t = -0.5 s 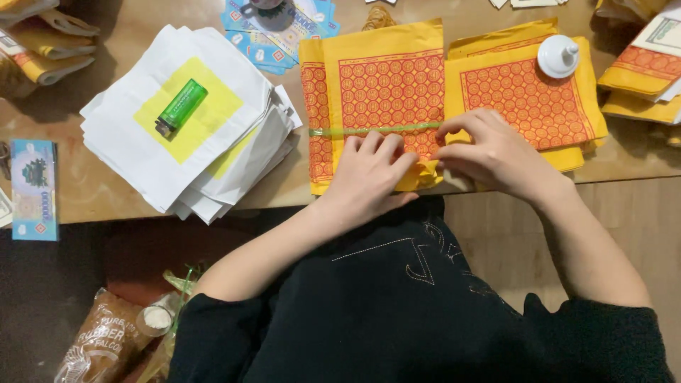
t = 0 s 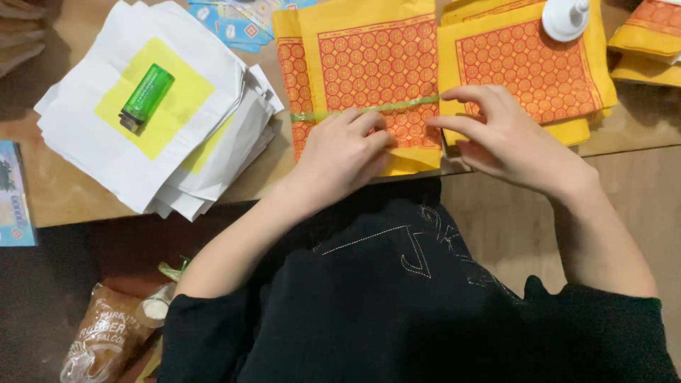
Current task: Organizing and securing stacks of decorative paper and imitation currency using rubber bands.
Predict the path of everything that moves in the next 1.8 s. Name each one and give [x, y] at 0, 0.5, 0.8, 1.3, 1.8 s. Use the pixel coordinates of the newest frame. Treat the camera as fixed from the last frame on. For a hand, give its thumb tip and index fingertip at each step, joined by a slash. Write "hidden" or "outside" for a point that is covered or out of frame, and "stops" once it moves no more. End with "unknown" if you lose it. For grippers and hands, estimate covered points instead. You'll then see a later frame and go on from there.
left hand: [386, 159]/[390, 143] [341, 174]/[358, 144] [341, 176]/[353, 147] [346, 171]/[348, 151] [342, 144]/[343, 139]
right hand: [458, 154]/[431, 125] [443, 164]/[414, 140] [448, 157]/[418, 138] [454, 148]/[424, 141] [449, 166]/[422, 138]

